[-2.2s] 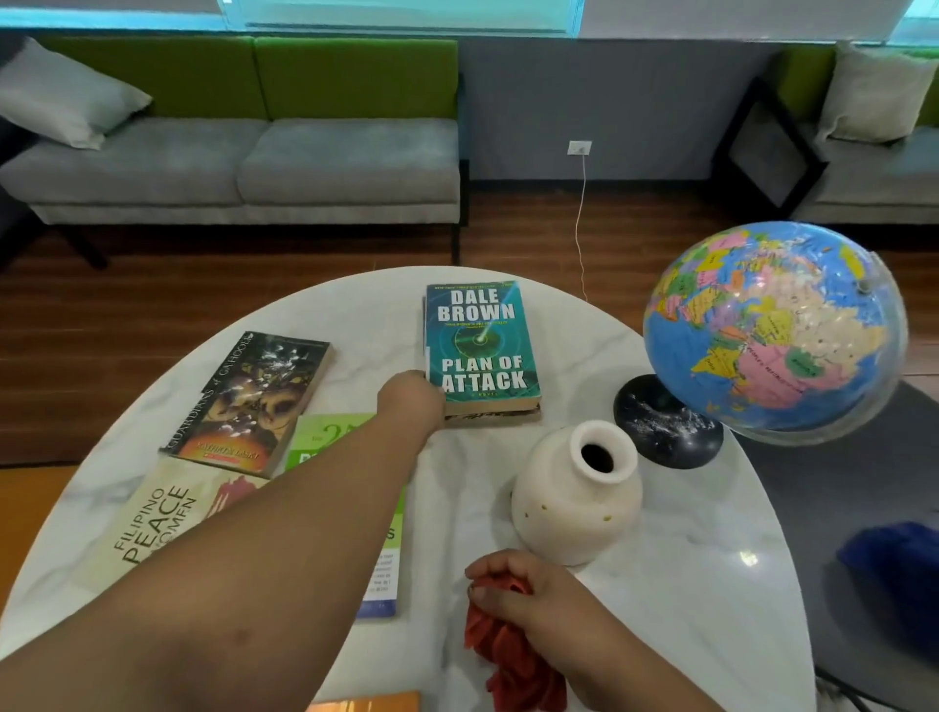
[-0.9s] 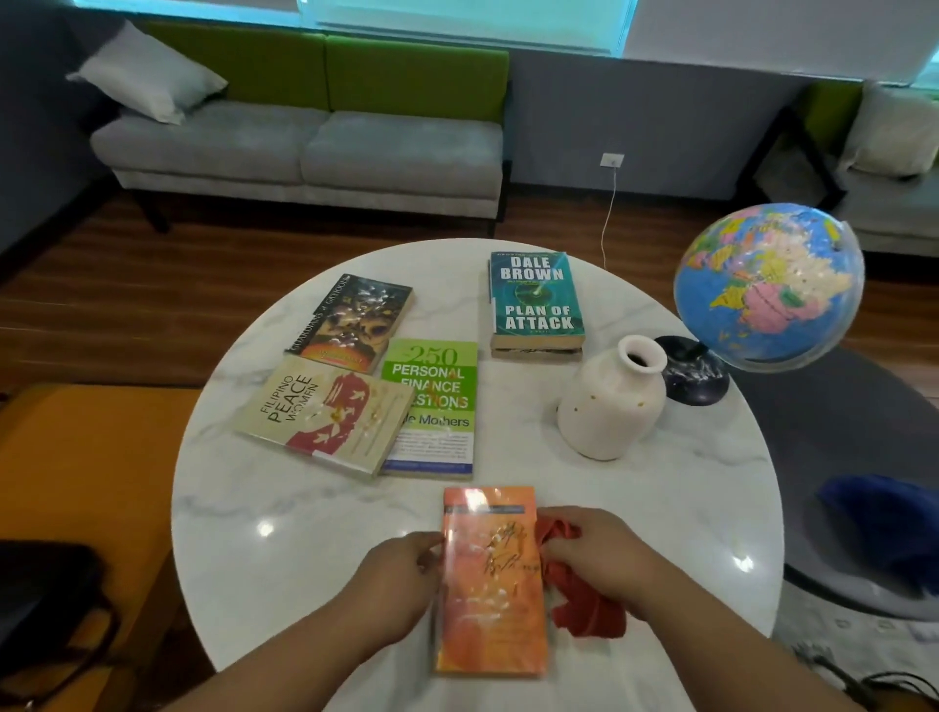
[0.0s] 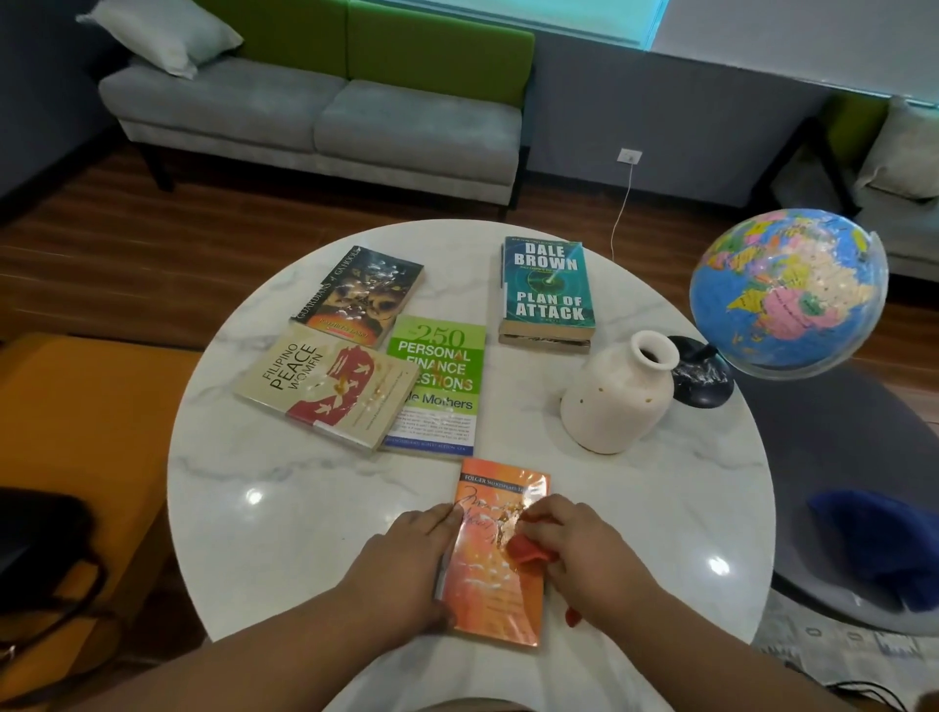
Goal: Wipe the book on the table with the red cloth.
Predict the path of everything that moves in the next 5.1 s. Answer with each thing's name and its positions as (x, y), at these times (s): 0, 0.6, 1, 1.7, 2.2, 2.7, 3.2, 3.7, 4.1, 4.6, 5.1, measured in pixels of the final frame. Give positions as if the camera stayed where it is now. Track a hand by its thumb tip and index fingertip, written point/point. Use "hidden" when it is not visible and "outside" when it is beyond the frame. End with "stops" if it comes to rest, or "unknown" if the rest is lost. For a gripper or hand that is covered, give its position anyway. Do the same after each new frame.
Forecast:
red cloth: (530, 551) (582, 528) (537, 517) (507, 512) (513, 509) (516, 515) (501, 511) (481, 504) (482, 526) (533, 587) (521, 579)
right hand: (536, 548)/(509, 524) (573, 503)/(575, 441) (539, 526)/(533, 459) (511, 526)/(482, 501) (513, 526)/(488, 494) (514, 521)/(498, 511) (504, 516)/(484, 507) (484, 516)/(464, 508) (486, 540)/(463, 528) (523, 574)/(503, 557) (517, 585)/(497, 563)

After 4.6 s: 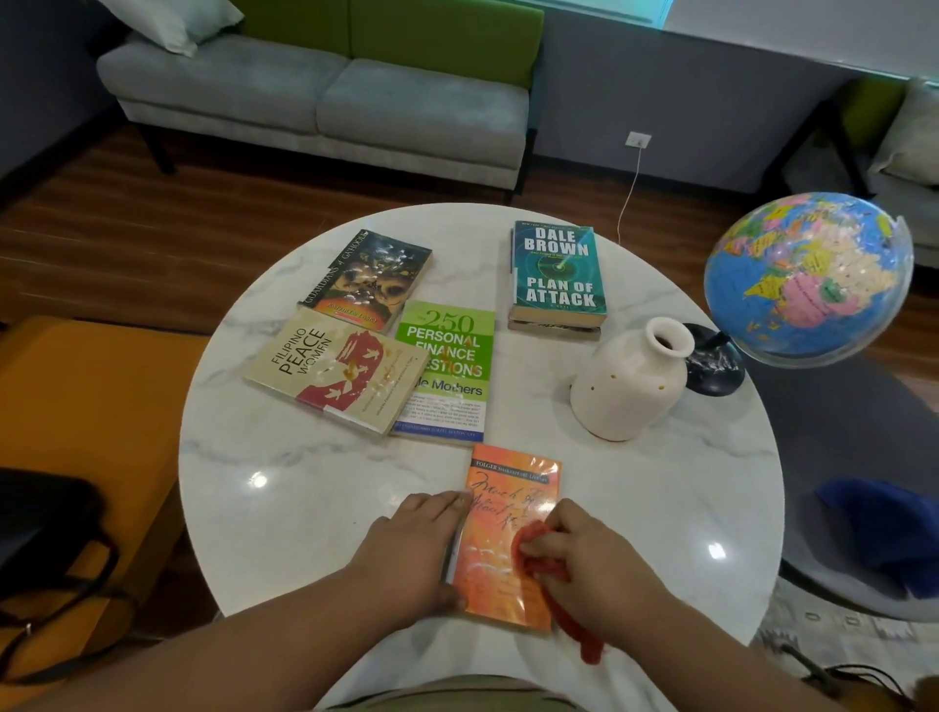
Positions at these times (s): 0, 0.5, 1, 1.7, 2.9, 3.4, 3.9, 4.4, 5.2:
red cloth: (544, 573) (533, 564) (528, 538) (499, 543) (488, 569) (478, 547) (489, 509) (468, 579) (508, 564)
right hand: (535, 559)/(514, 542) (529, 570)/(508, 548) (520, 553)/(502, 527) (502, 557)/(475, 537) (493, 588)/(464, 572) (482, 565)/(456, 548) (492, 525)/(463, 501) (474, 607)/(442, 590) (521, 602)/(488, 578)

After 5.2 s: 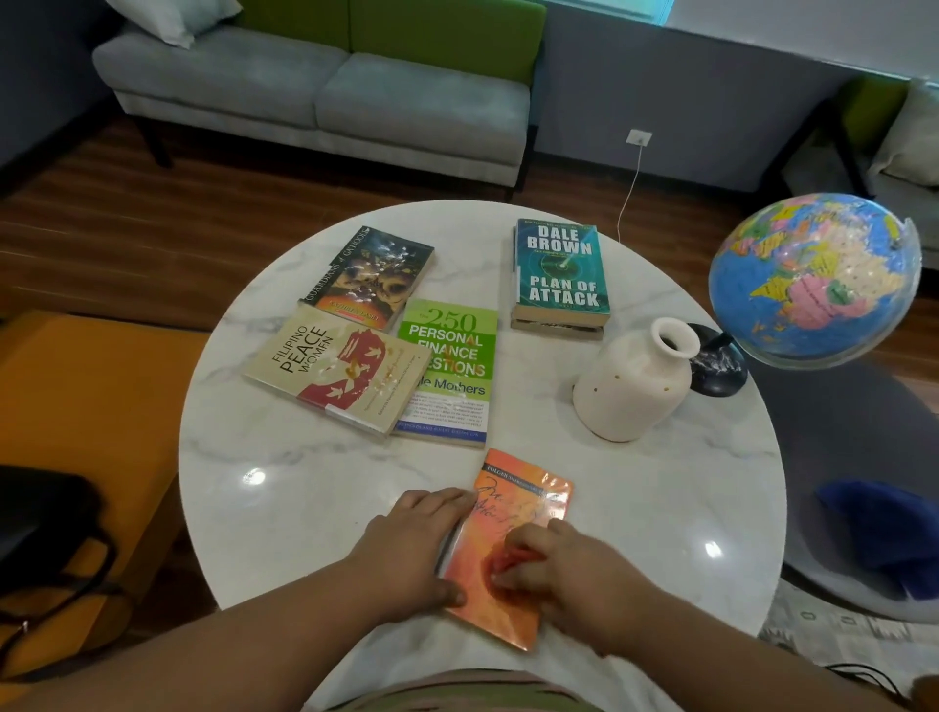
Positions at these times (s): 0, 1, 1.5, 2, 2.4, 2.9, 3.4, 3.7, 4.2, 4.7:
red cloth: (511, 564) (501, 451) (529, 478) (510, 559) (590, 538) (570, 553) (575, 565) (605, 617) (600, 560) (631, 511)
orange paperback book: (505, 546) (506, 544) (501, 545) (504, 549) (508, 550) (512, 566) (520, 558) (512, 509) (524, 441) (551, 289)
left hand: (470, 593)/(479, 480) (473, 582)/(454, 472) (474, 585)/(457, 499) (470, 576)/(443, 549) (471, 572)/(450, 538) (492, 566)/(471, 555) (494, 530)/(497, 529) (490, 478)/(489, 472) (482, 499)/(483, 474) (520, 331)/(513, 325)
right hand: (524, 602)/(490, 578) (498, 461)/(478, 443) (523, 494)/(503, 469) (499, 593)/(474, 559) (580, 541)/(558, 544) (564, 551)/(543, 525) (563, 550)/(546, 517) (562, 537)/(556, 533) (550, 468)/(538, 468) (586, 439)/(578, 451)

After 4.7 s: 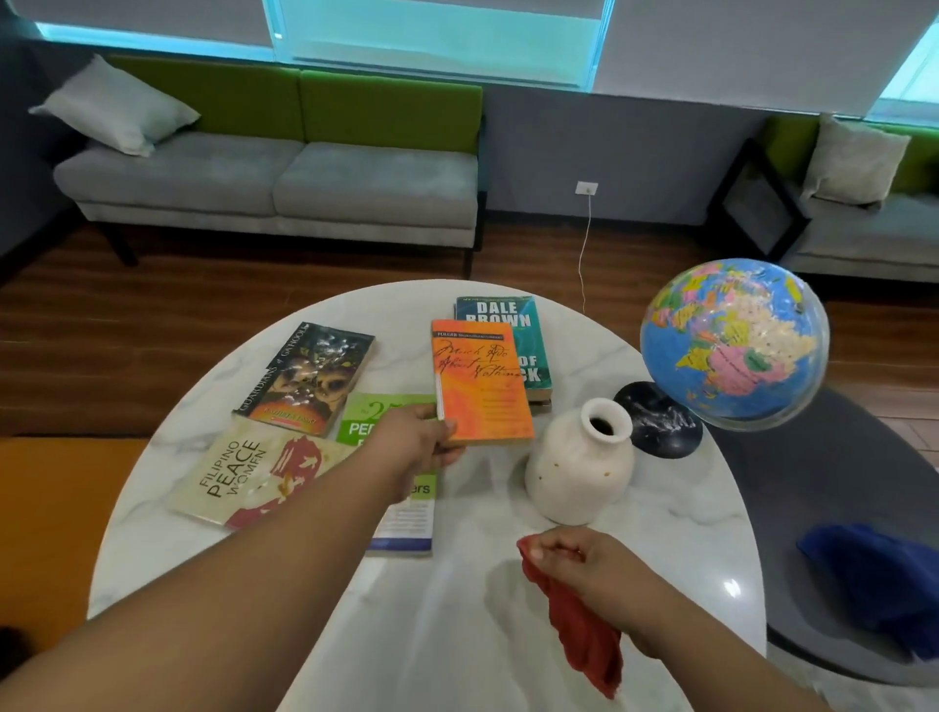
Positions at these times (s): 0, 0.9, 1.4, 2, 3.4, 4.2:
red cloth: (581, 628) (549, 580) (527, 595) (494, 615) (521, 616) outside
orange paperback book: (481, 380) (495, 334) stops
cream Filipino Peace Women book: (261, 476) (261, 476) (261, 476) (274, 481) (446, 649) (461, 661)
left hand: (454, 427)/(451, 418) (462, 376)/(451, 352) (360, 462)/(360, 451) (294, 543)/(306, 543) (377, 702)/(404, 606) (403, 707)/(406, 599)
right hand: (527, 546)/(521, 559) (510, 539)/(504, 540) (505, 573)/(485, 553) (459, 589)/(453, 536) (511, 615)/(492, 577) outside/(491, 662)

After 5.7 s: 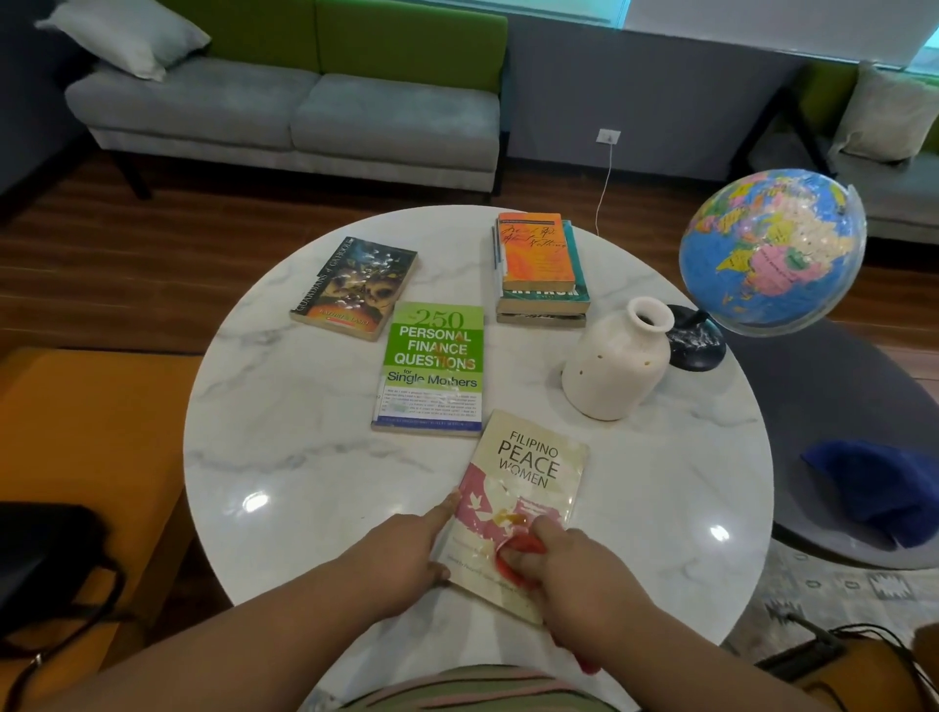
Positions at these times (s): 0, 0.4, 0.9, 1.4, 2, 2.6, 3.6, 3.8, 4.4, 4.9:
red cloth: (521, 558) (493, 575) (483, 559) (496, 533) (508, 559) (546, 533) (518, 543) (534, 495) (530, 479) (547, 512)
right hand: (519, 572)/(490, 534) (495, 589)/(462, 559) (498, 591)/(460, 542) (495, 553)/(467, 503) (503, 571)/(477, 532) (535, 531)/(514, 498) (520, 555)/(488, 516) (538, 520)/(511, 477) (533, 506)/(507, 459) (535, 501)/(513, 472)

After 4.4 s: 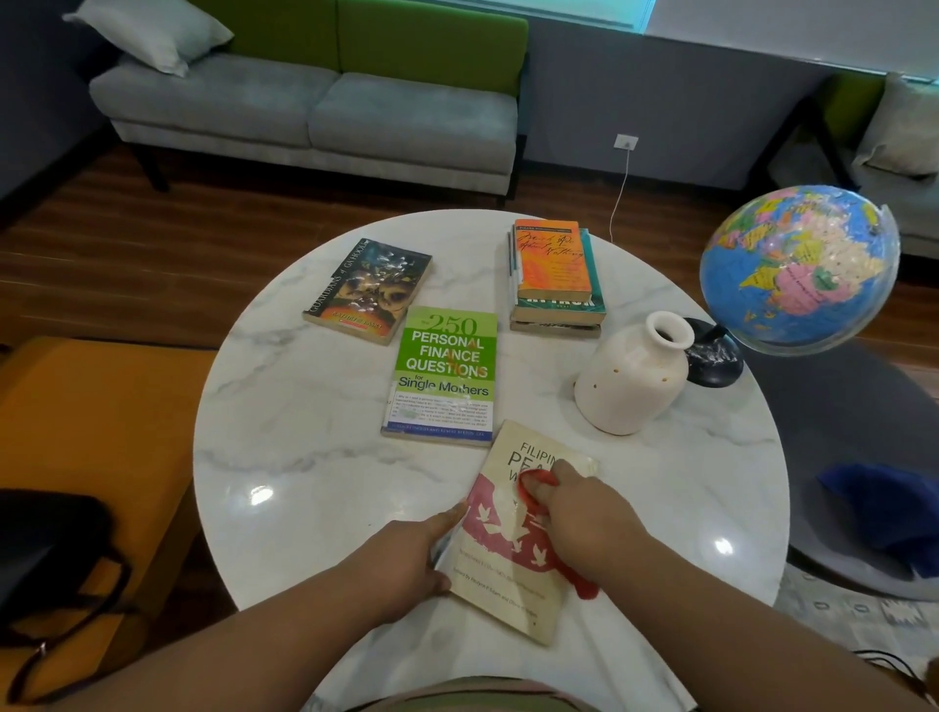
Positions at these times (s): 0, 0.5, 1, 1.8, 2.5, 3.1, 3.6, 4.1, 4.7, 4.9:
red cloth: (540, 493) (556, 529) (545, 472) (482, 561) (468, 562) (548, 571) (593, 483) (555, 458) (506, 476) (531, 456)
left hand: (460, 575)/(475, 483) (461, 574)/(474, 482) (458, 575)/(472, 485) (444, 574)/(469, 490) (446, 560)/(472, 486) (464, 569)/(479, 475) stops
right hand: (543, 521)/(517, 472) (545, 517)/(523, 486) (544, 490)/(523, 447) (493, 588)/(452, 548) (493, 580)/(443, 541) (553, 583)/(512, 553) (606, 511)/(566, 464) (566, 493)/(537, 432) (510, 495)/(481, 455) (526, 449)/(505, 414)

